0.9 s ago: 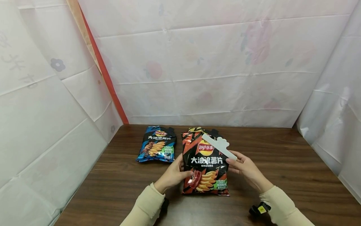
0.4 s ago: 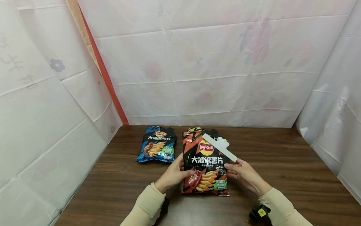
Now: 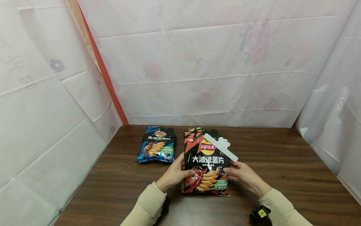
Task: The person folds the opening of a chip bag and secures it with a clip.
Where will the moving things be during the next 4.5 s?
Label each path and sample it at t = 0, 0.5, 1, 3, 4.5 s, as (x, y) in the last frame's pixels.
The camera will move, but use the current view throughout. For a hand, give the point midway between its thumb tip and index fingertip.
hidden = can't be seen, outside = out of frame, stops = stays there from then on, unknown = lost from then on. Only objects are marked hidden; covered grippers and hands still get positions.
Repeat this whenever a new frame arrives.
red and black chip bag with white clip: (207, 164) (212, 163) (221, 162) (249, 151) (253, 148)
left hand: (190, 160) (195, 159) (203, 157) (226, 164) (233, 162)
right hand: (219, 165) (224, 163) (232, 161) (261, 151) (265, 143)

